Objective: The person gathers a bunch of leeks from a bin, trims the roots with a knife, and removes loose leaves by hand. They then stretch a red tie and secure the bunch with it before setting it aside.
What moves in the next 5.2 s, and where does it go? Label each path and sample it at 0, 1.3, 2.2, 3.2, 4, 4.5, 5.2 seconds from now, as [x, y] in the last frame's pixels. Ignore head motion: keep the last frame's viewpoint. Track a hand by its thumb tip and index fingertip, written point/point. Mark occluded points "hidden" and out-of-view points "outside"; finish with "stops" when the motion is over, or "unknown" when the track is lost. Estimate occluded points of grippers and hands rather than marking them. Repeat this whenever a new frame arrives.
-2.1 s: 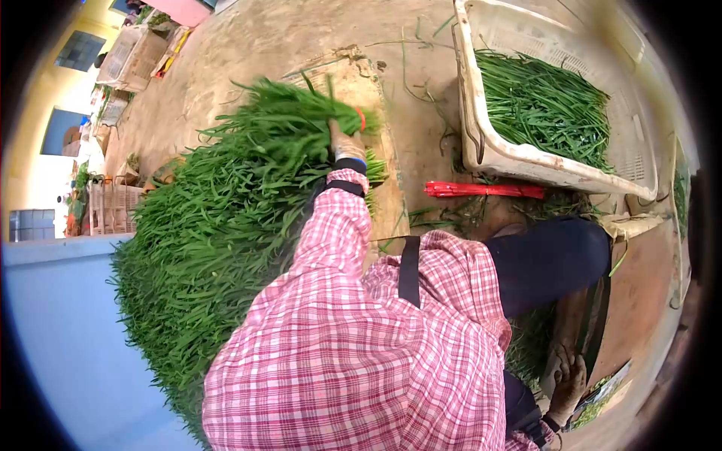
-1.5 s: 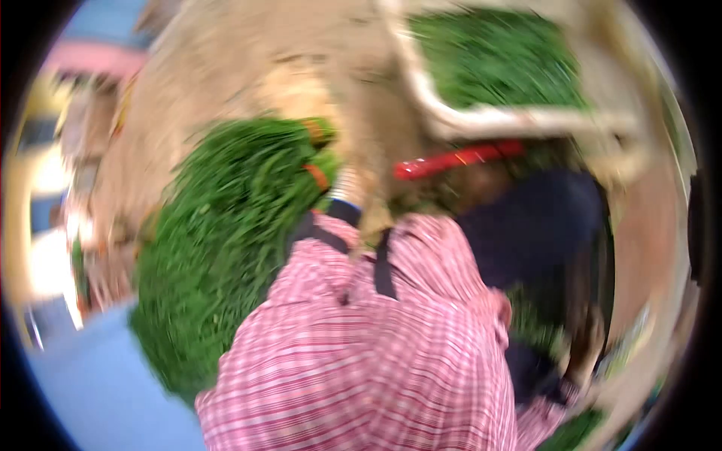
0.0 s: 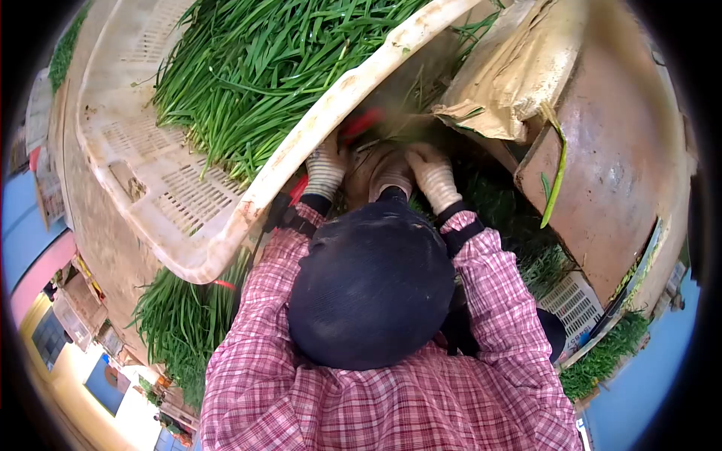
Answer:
red tie strip: hidden [575, 328] [569, 348] [641, 339] [669, 268] [640, 141] [661, 197]
red tie strip: hidden [544, 267] [374, 136] hidden hidden hidden hidden
left hand: [343, 140]/[337, 118] [488, 418]/outside [348, 162]/[347, 136] unknown
right hand: [405, 154]/[405, 145] [588, 351]/[589, 342] [666, 335]/[667, 320] [627, 369]/[635, 350] [662, 299]/[663, 289] [658, 220]/[652, 204] [656, 233]/[654, 222]

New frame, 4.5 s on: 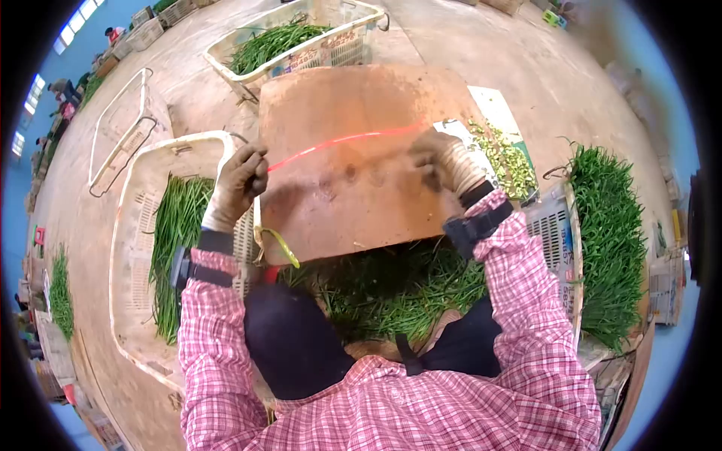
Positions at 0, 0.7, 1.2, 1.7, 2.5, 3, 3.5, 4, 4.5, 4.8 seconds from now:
red tie strip: [347, 138] [377, 137] [341, 166] [330, 170] stops
left hand: [257, 150]/[264, 147] [277, 145]/[282, 143] [275, 231]/[278, 214] [154, 291]/[141, 280] [217, 361]/[215, 359] [175, 224]/[150, 216] [176, 236]/[160, 218] [198, 261]/[190, 238] [201, 194]/[180, 177] [182, 194]/[174, 182]
right hand: [417, 137]/[415, 133] [441, 136]/[436, 134] [424, 133]/[416, 131] [491, 188]/[481, 182] [292, 280]/[311, 278] [287, 289]/[314, 288] [311, 274]/[319, 273] [319, 285]/[339, 281] [313, 277]/[334, 278] [273, 265]/[303, 266]

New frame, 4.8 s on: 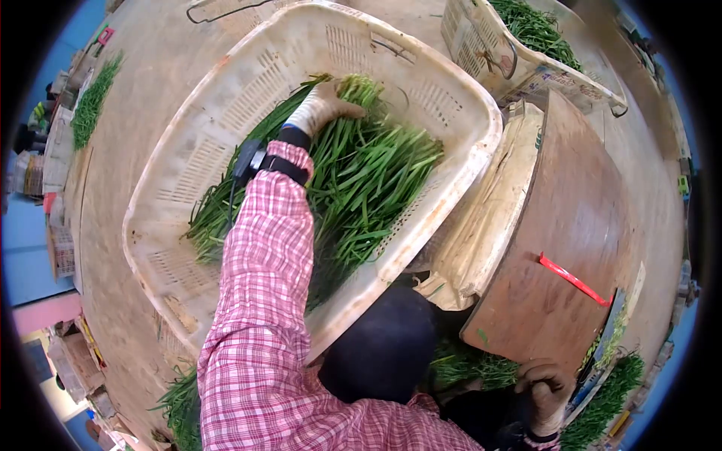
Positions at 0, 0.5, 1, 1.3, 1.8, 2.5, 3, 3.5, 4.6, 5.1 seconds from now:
bunch of loose green leeks: [338, 141] [249, 186] hidden hidden [529, 397] [497, 424] [476, 426] [478, 424] [463, 428] [459, 423]
left hand: [364, 112]/[353, 84] [262, 135]/[228, 99] unknown
right hand: [540, 385]/[531, 374] [419, 245]/[408, 196] unknown

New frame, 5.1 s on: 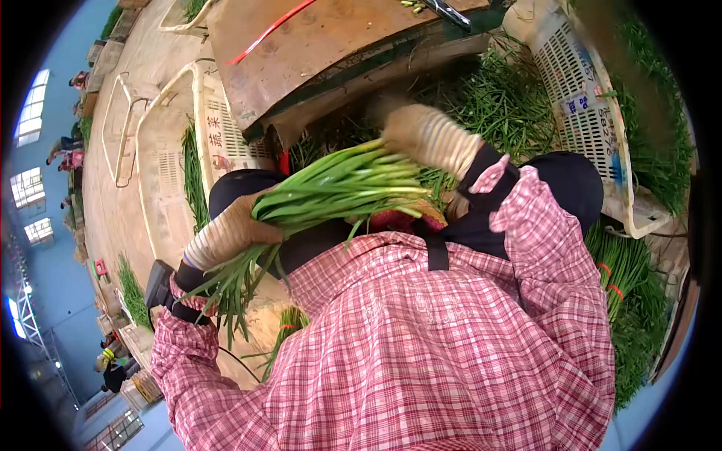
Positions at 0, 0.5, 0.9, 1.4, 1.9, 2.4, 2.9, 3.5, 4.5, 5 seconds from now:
bunch of loose green leeks: [305, 198] [306, 199] [303, 201] [314, 184] [316, 178] [324, 174] [324, 173] [320, 171] [323, 177] [311, 173]
left hand: [284, 237]/[300, 200] [290, 235]/[309, 202] [288, 239]/[305, 210] [297, 236]/[309, 216] [316, 227]/[318, 208] [320, 224]/[322, 205] [309, 206]/[324, 217] [297, 216]/[315, 216] [301, 220]/[314, 225] [296, 221]/[313, 219]
right hand: [400, 138]/[397, 132] [394, 129]/[386, 118] [432, 100]/[431, 83] [415, 105]/[404, 97] [397, 134]/[400, 125] [399, 120]/[402, 102] [389, 136]/[407, 139] [404, 87]/[413, 73] [405, 117]/[402, 108] [471, 84]/[462, 80]

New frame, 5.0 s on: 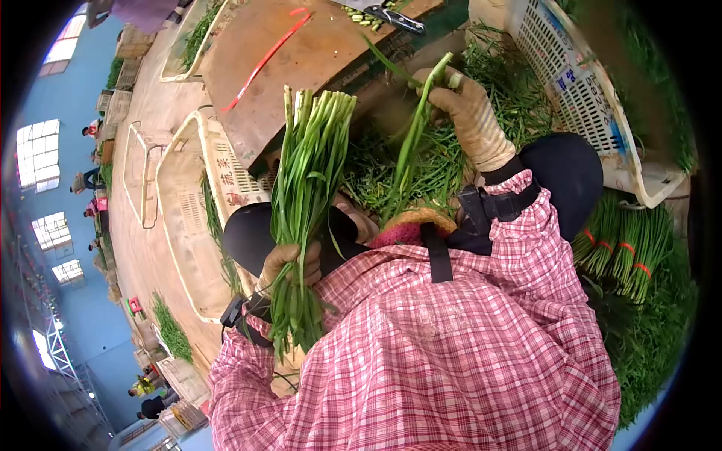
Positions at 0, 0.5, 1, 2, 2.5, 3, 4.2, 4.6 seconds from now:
bunch of loose green leeks: [302, 201] [312, 168] [303, 175] [308, 197] [310, 203] [309, 178] [311, 191] [408, 105]
left hand: [294, 245]/[310, 241] [312, 202]/[321, 209] [286, 228]/[301, 237] [288, 235]/[311, 237] [296, 237]/[314, 239] [291, 216]/[313, 212] [290, 235]/[310, 224] [394, 157]/[393, 122]
right hand: [427, 88]/[420, 87] [373, 90]/[383, 89] [360, 80]/[361, 72] [362, 118]/[366, 105] [369, 125]/[369, 114] [387, 92]/[386, 78] [403, 116]/[399, 101] [489, 21]/[450, 6]

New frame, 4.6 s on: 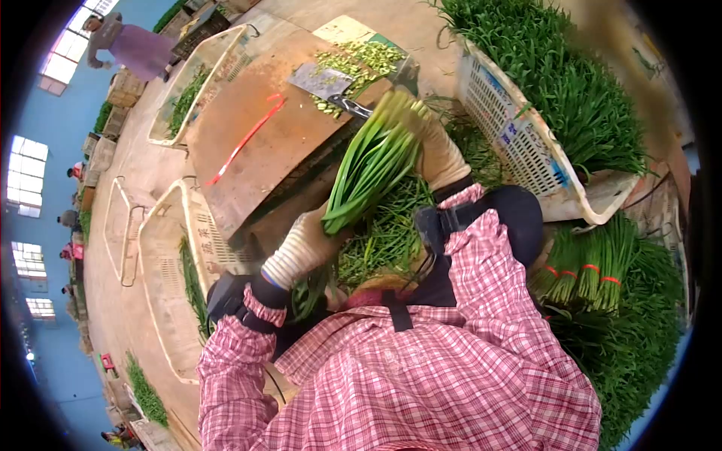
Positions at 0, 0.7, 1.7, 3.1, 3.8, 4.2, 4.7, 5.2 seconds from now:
bunch of loose green leeks: [359, 186] [451, 60] [258, 146] [216, 165] [194, 170] [218, 109] [172, 194] [178, 216]
left hand: [351, 229]/[350, 200] [317, 194]/[402, 208] [302, 200]/[310, 170] [246, 171]/[255, 159] [242, 177]/[225, 165] [254, 142]/[241, 130] [195, 175]/[195, 167] [225, 189]/[212, 180]
right hand: [418, 109]/[391, 96] [449, 35]/outside [261, 144]/[252, 134] [323, 181]/[308, 120] [255, 217]/[242, 158] [215, 171]/[215, 141] [287, 147]/[286, 135] [242, 186]/[259, 183]

